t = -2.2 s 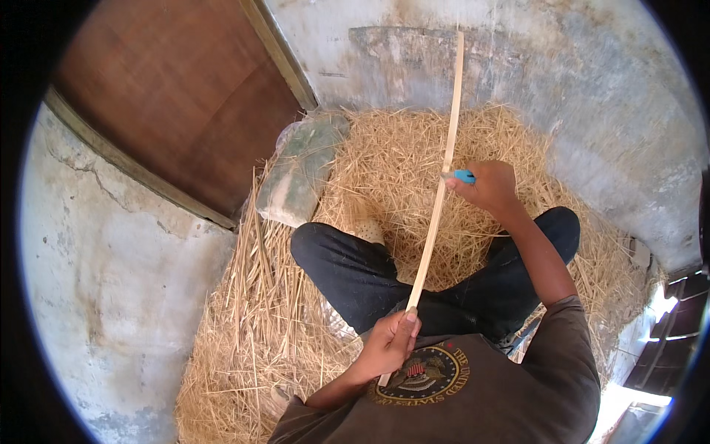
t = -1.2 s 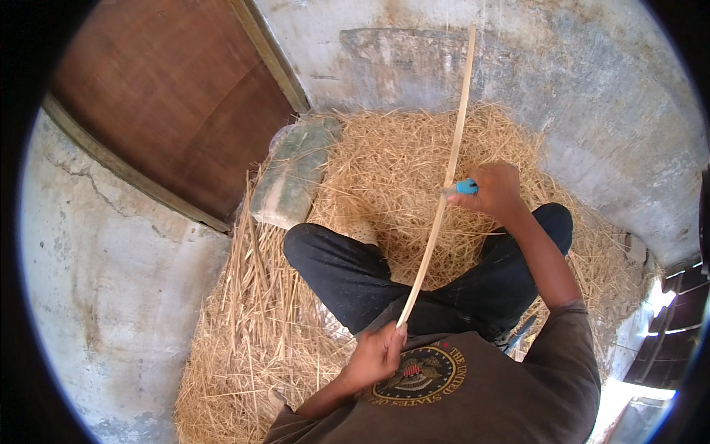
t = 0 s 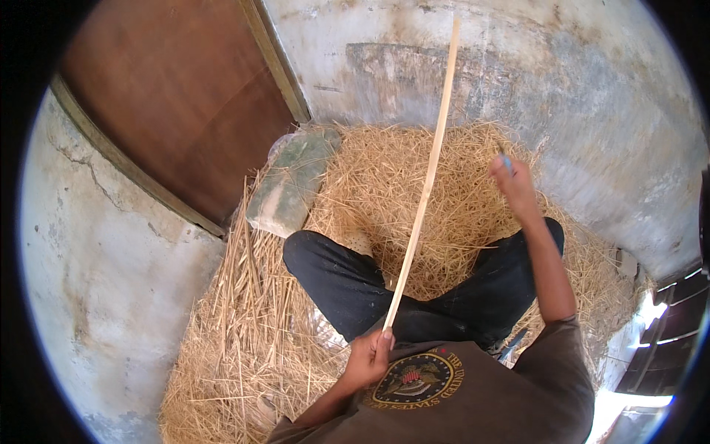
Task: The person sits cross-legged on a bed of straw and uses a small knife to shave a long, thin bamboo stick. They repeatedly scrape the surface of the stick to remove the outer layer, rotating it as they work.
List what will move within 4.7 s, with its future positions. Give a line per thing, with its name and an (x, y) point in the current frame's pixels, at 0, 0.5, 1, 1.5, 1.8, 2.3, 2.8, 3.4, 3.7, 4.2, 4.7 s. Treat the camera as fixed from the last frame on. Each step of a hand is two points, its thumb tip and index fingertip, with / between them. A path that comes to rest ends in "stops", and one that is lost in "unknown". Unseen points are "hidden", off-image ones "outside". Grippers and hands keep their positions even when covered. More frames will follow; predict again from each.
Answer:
long thin bamboo stick: (426, 194) (431, 202) (408, 214) (369, 163) (279, 150) (321, 170) (314, 149) (424, 238) (417, 238) (406, 235) (441, 260)
blue utility knife: (507, 163) (466, 178) (464, 208) (466, 226) (440, 247) (488, 218) (433, 250) (431, 260) (434, 245) (432, 217) (494, 148)
left hand: (389, 334)/(388, 351) (398, 303)/(408, 295) (393, 256)/(414, 259) (353, 180)/(387, 184) (320, 170)/(337, 163) (265, 221)/(249, 202) (312, 160)/(341, 160) (401, 298)/(402, 279) (403, 297)/(400, 278) (392, 298)/(392, 284) (398, 351)/(401, 333)
right hand: (491, 158)/(491, 175) (438, 173)/(446, 189) (450, 197)/(445, 216) (446, 217)/(454, 238) (417, 248)/(426, 232) (467, 219)/(477, 225) (414, 250)/(420, 254) (414, 280)/(449, 256) (416, 269)/(450, 240) (415, 243)/(445, 214) (477, 155)/(503, 159)

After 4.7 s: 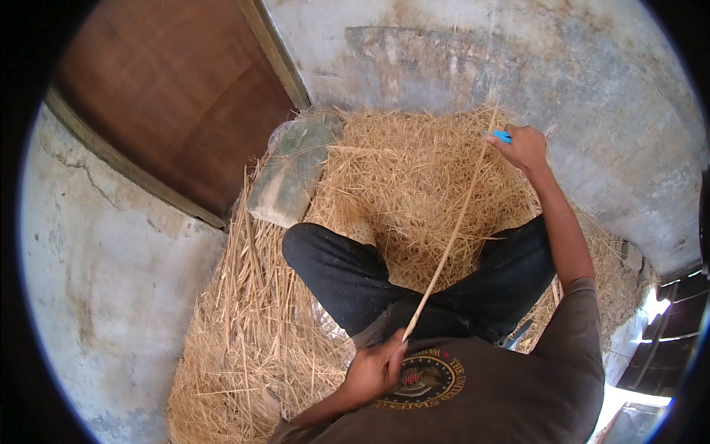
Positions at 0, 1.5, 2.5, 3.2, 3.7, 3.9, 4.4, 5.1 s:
long thin bamboo stick: (446, 255) (409, 246) (440, 255) (410, 230) (395, 229) (412, 239) (463, 260) (409, 241)
blue utility knife: (503, 137) (434, 233) (508, 112) (428, 250) (424, 211) (443, 161) (434, 204) (417, 270)
left hand: (402, 350)/(404, 331) (394, 316)/(393, 300) (396, 354)/(399, 332) (395, 306)/(398, 283) (386, 310)/(389, 289) (395, 326)/(401, 305) (396, 367)/(404, 350) (391, 320)/(392, 299)
right hand: (484, 144)/(512, 148) (415, 248)/(451, 234) (491, 108)/(515, 126) (408, 272)/(444, 250) (405, 230)/(439, 208) (421, 176)/(453, 172) (531, 76)/(547, 107) (404, 292)/(436, 265)

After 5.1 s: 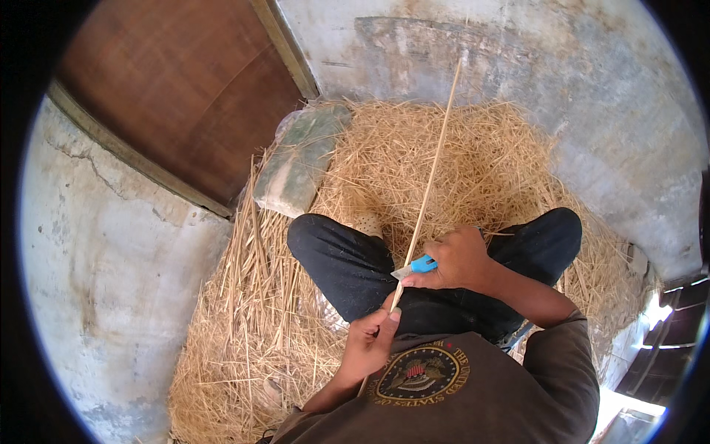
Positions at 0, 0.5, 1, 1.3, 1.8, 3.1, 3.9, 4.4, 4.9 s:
long thin bamboo stick: (416, 234) (405, 238) (417, 229) (436, 249) (462, 260) (416, 216) (429, 234) (461, 263) (422, 225)
blue utility knife: (424, 264) (431, 219) (426, 251) (474, 177) (544, 106) (448, 198) (480, 135) (560, 85) (458, 213)
left hand: (396, 315)/(397, 294) (393, 308)/(394, 285) (400, 315)/(400, 293) (408, 332)/(411, 310) (409, 358)/(415, 338) (389, 289)/(411, 294) (395, 314)/(415, 320) (406, 352)/(417, 356) (382, 310)/(402, 316)
right hand: (410, 286)/(443, 259) (411, 235)/(447, 221) (411, 271)/(442, 243) (452, 189)/(479, 190) (529, 94)/(546, 123) (426, 228)/(464, 198) (458, 144)/(490, 144) (543, 70)/(559, 98) (453, 217)/(466, 208)

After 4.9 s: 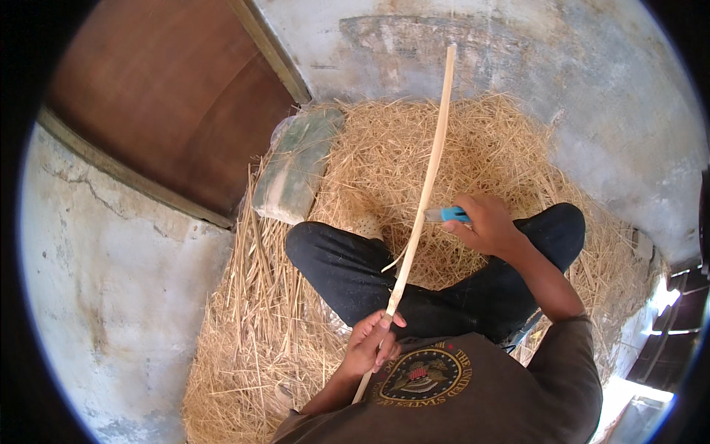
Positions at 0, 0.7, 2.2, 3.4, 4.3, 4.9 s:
long thin bamboo stick: (417, 230) (449, 260) (432, 250) (382, 223) (433, 239) (461, 260)
blue utility knife: (454, 214) (506, 88) (489, 118) (425, 246) (474, 157) (532, 68)
left hand: (380, 317)/(402, 322) (383, 360)/(403, 368) (395, 355)/(406, 357) (372, 284)/(387, 292) (404, 320)/(414, 329) (394, 366)/(403, 372)
right hand: (449, 219)/(463, 208) (490, 86)/(508, 95) (474, 112)/(502, 130) (402, 271)/(438, 247) (455, 158)/(482, 158) (512, 63)/(535, 87)

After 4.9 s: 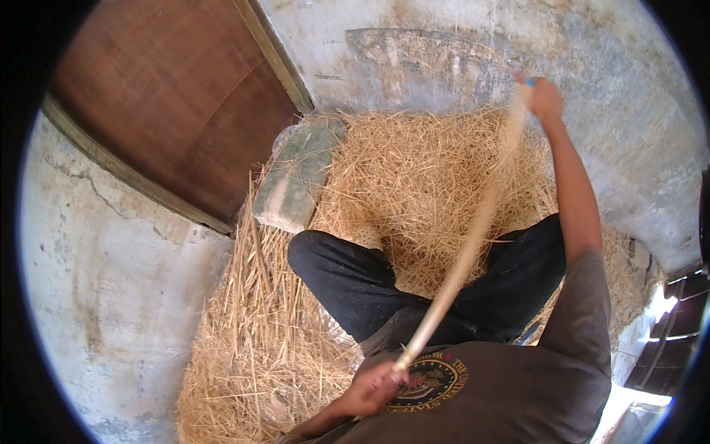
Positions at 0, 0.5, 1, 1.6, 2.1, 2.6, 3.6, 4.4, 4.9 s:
long thin bamboo stick: (461, 269) (446, 224) (430, 176) (413, 165) (409, 175) (414, 177) (443, 236) (429, 198) (438, 198)
blue utility knife: (531, 82) (491, 135) (474, 113) (432, 182) (433, 177) (433, 200) hidden (447, 191) (470, 150)
left hand: (396, 372)/(405, 378) (408, 309)/(415, 315) (412, 227)/(425, 223) (409, 208)/(416, 208) (409, 217)/(415, 208) (417, 219)/(424, 214) (411, 323)/(417, 310) (427, 238)/(425, 221) (428, 248)/(425, 232)
right hand: (512, 77)/(533, 101) (474, 125)/(477, 148) (457, 111)/(459, 128) (417, 202)/(452, 183) (418, 199)/(451, 176) (417, 216)/(448, 199) (530, 98)/(540, 126) (434, 205)/(461, 194) (446, 171)/(475, 170)

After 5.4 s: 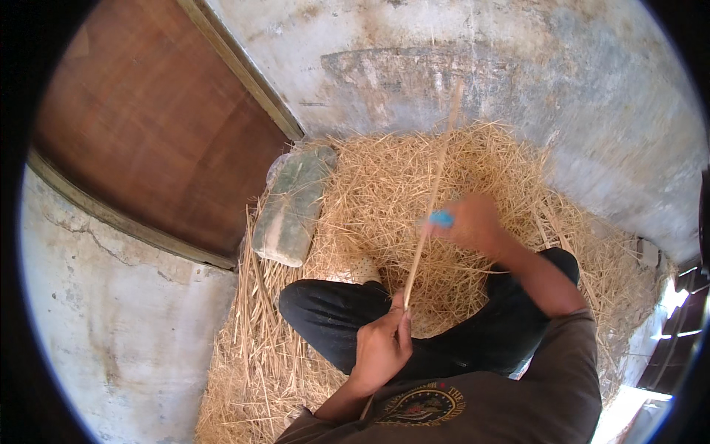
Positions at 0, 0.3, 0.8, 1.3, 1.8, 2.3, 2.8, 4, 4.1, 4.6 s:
long thin bamboo stick: (414, 266) (428, 274) (396, 254) (398, 237) (412, 249) (419, 245) (441, 267) (401, 244) (411, 247) (422, 260)
blue utility knife: (442, 219) (486, 143) (463, 191) (413, 261) (447, 175) (450, 191) (507, 120) (430, 204) (445, 179) (453, 172)
left hand: (406, 318)/(405, 303) (407, 339)/(407, 323) (391, 304)/(398, 294) (393, 291)/(393, 283) (400, 302)/(401, 291) (405, 314)/(404, 302) (411, 353)/(412, 346) (399, 299)/(402, 280) (401, 307)/(405, 286) (407, 335)/(411, 315)
right hand: (427, 225)/(457, 217) (465, 146)/(491, 163) (444, 196)/(481, 205) (401, 264)/(435, 246) (421, 205)/(454, 200) (432, 193)/(467, 198) (494, 115)/(516, 138) (414, 218)/(448, 205) (422, 198)/(455, 191) (439, 175)/(471, 177)

